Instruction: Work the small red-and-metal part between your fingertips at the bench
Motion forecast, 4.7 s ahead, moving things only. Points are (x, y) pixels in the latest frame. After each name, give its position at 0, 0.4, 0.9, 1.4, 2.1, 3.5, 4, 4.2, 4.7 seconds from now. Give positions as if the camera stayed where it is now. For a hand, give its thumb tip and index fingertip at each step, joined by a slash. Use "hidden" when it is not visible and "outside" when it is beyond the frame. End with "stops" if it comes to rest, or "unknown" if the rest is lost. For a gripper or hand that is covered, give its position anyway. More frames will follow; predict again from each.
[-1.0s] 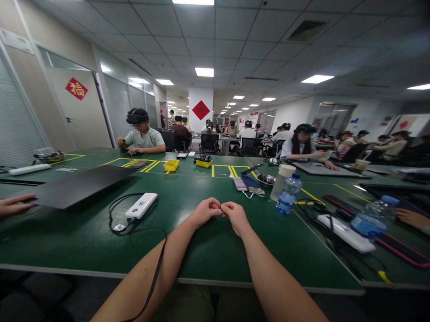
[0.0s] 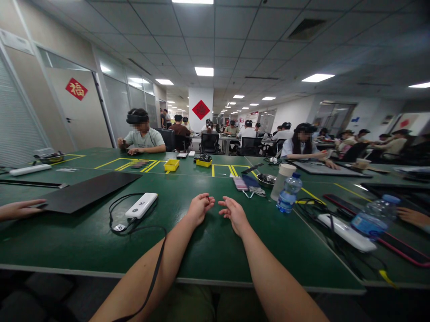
left hand: (210, 202)/(208, 196) (208, 201)/(209, 202) (205, 206)/(203, 208) (167, 203)/(172, 200) (185, 205)/(184, 201) (218, 214)/(220, 215) (215, 210)/(219, 204) (213, 208)/(217, 203) (217, 208)/(219, 205)
right hand: (227, 200)/(223, 198) (226, 201)/(222, 202) (225, 202)/(221, 204) (224, 203)/(220, 206) (222, 204)/(219, 206) (222, 216)/(220, 215) (222, 213)/(220, 215) (221, 215)/(219, 217) (224, 209)/(222, 209)

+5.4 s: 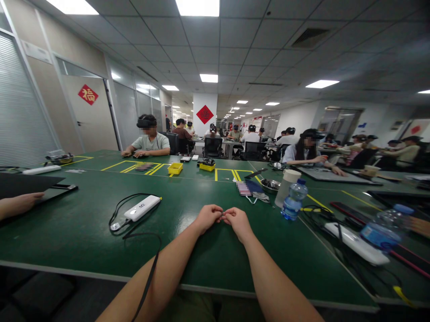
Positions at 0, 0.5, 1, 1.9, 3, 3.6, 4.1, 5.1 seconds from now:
left hand: (221, 215)/(224, 212) (222, 214)/(224, 211) (219, 208)/(223, 211) (223, 215)/(223, 213) (223, 217)/(223, 213) (216, 203)/(222, 210) (222, 217)/(223, 213) (222, 217)/(223, 212)
right hand: (225, 215)/(225, 214) (225, 214)/(224, 212) (232, 205)/(227, 212) (224, 216)/(224, 213) (224, 217)/(224, 214) (230, 207)/(227, 213) (224, 217)/(224, 214) (223, 217)/(224, 214)

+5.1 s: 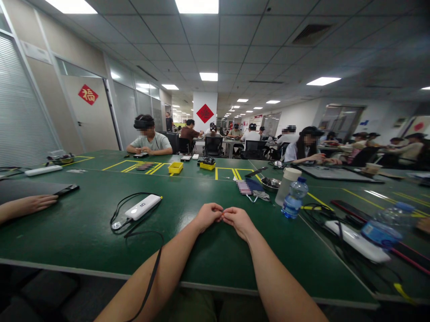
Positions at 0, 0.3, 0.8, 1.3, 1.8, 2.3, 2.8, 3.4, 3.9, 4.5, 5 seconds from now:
left hand: (223, 216)/(224, 211) (218, 204)/(222, 208) (220, 214)/(223, 209) (219, 204)/(223, 209) (223, 214)/(224, 210) (217, 201)/(222, 208) (223, 215)/(224, 209) (221, 208)/(224, 208) (222, 214)/(223, 208) (222, 211)/(223, 209) (217, 201)/(223, 208)
right hand: (223, 216)/(225, 213) (233, 203)/(228, 211) (225, 214)/(225, 212) (232, 204)/(227, 211) (225, 214)/(226, 212) (229, 208)/(227, 211) (226, 215)/(226, 212) (228, 209)/(227, 211) (226, 215)/(226, 212) (228, 210)/(226, 210) (229, 212)/(226, 211)

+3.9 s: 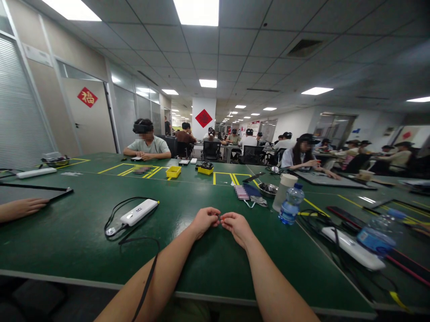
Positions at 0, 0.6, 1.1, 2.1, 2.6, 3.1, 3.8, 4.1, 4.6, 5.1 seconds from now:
left hand: (219, 220)/(220, 214) (219, 216)/(220, 215) (215, 207)/(220, 214) (219, 219)/(221, 216) (219, 219)/(221, 216) (219, 212)/(222, 217) (220, 218)/(222, 217) (215, 207)/(220, 214) (218, 211)/(221, 215) (218, 220)/(222, 216)
right hand: (223, 221)/(224, 217) (225, 215)/(223, 216) (226, 218)/(223, 216) (222, 220)/(222, 217) (222, 220)/(222, 218) (225, 214)/(224, 217) (222, 219)/(223, 218) (227, 211)/(224, 217) (223, 221)/(222, 217) (222, 221)/(223, 218)

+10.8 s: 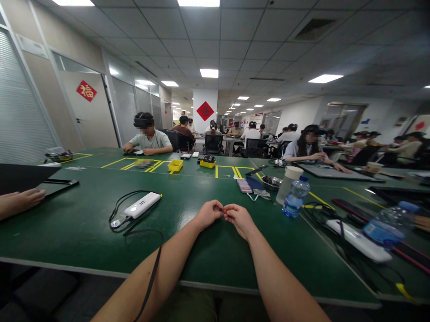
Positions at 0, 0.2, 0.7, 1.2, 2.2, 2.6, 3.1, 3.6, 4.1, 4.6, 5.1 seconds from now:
left hand: (223, 216)/(223, 211) (224, 213)/(224, 208) (223, 212)/(224, 210) (221, 212)/(224, 209) (222, 213)/(225, 210) (223, 213)/(224, 210) (223, 212)/(224, 209) (217, 198)/(222, 207) (223, 205)/(223, 209) (224, 216)/(219, 217) (225, 218)/(222, 218)
right hand: (226, 213)/(225, 210) (226, 213)/(226, 210) (227, 209)/(227, 209) (228, 211)/(228, 208) (225, 212)/(226, 209) (224, 213)/(225, 210) (223, 215)/(222, 208) (224, 214)/(222, 205) (223, 213)/(222, 201) (226, 211)/(227, 201) (227, 213)/(226, 209)

